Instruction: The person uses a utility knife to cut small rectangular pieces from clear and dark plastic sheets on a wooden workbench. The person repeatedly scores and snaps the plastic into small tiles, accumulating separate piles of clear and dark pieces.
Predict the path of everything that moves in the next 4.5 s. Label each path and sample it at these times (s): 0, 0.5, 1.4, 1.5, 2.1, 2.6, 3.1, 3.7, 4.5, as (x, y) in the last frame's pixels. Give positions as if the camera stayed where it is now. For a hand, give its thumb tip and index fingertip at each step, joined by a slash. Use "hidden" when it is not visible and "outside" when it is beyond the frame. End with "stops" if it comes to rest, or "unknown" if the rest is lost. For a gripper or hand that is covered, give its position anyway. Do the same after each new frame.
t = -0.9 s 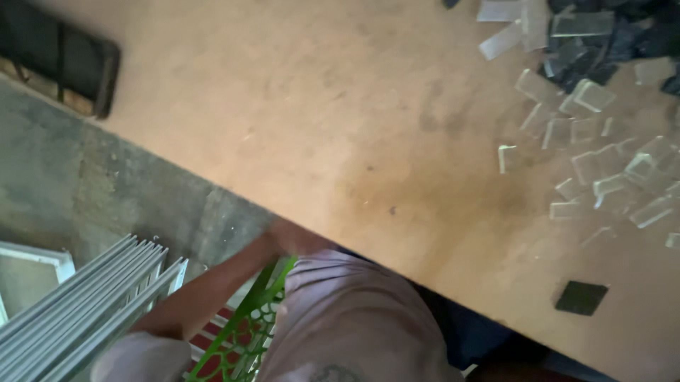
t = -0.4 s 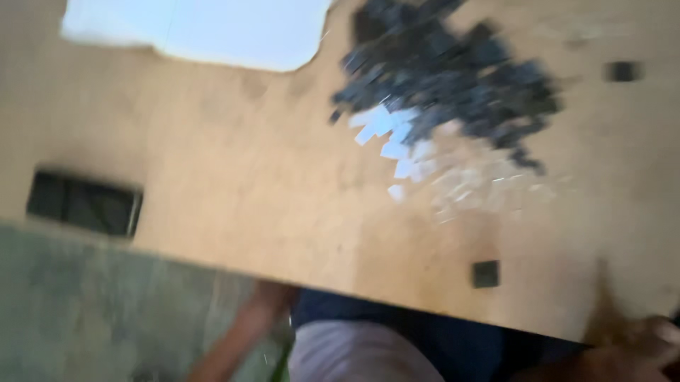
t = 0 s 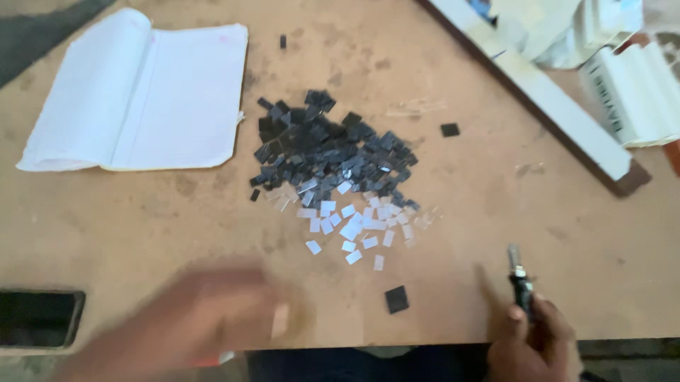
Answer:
glass cutter with black and yellow handle: (522, 292) (510, 293) (500, 306) (481, 310) (481, 327) (470, 264) (514, 236) (507, 260) (499, 291)
small clear strip: (406, 111) (406, 111) (380, 286) (384, 286) (413, 290) hidden hidden hidden (426, 300)
left hand: (275, 315)/(280, 305) (404, 145)/(400, 132) (370, 295)/(369, 284) (374, 305)/(374, 287) (390, 325)/(394, 308) (413, 315)/(423, 295) (412, 337)/(430, 311) (394, 323)/(398, 298) (387, 318)/(393, 288)
right hand: (519, 310)/(535, 311) (506, 306)/(527, 302) (495, 311)/(519, 309) (480, 316)/(501, 312) (485, 346)/(495, 330) (477, 291)/(472, 276) (541, 272)/(525, 271) (527, 285)/(507, 279) (518, 305)/(514, 296)

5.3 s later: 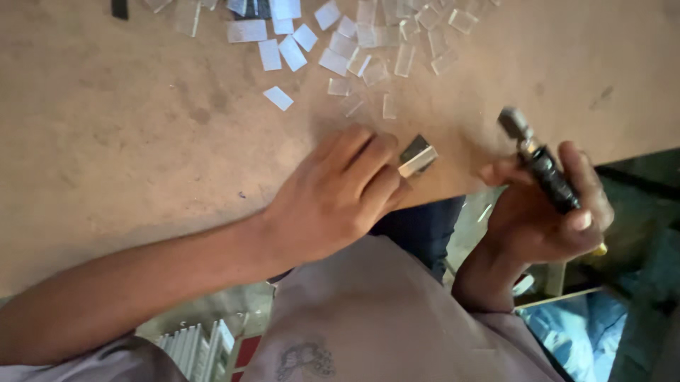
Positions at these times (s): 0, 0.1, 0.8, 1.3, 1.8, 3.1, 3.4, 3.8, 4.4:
glass cutter with black and yellow handle: (552, 180) (540, 179) (513, 199) (511, 207) (482, 206) (479, 232) (511, 222) (510, 220) (481, 234)
small clear strip: (418, 161) (411, 167) (395, 164) (403, 149) (401, 147) (399, 149) (395, 147) (412, 161) (415, 148)
left hand: (393, 190)/(388, 178) (401, 193)/(393, 177) (375, 208)/(403, 172) (361, 195)/(400, 154) (362, 199)/(374, 174) (362, 198)/(373, 171) (362, 196)/(379, 169) (363, 195)/(371, 176) (371, 208)/(383, 171)
right hand: (581, 223)/(569, 154) (586, 218)/(551, 154) (540, 219)/(505, 168) (529, 215)/(501, 171) (470, 218)/(474, 171) (448, 197)/(435, 176) (467, 203)/(469, 174) (481, 209)/(482, 176) (454, 208)/(450, 185)

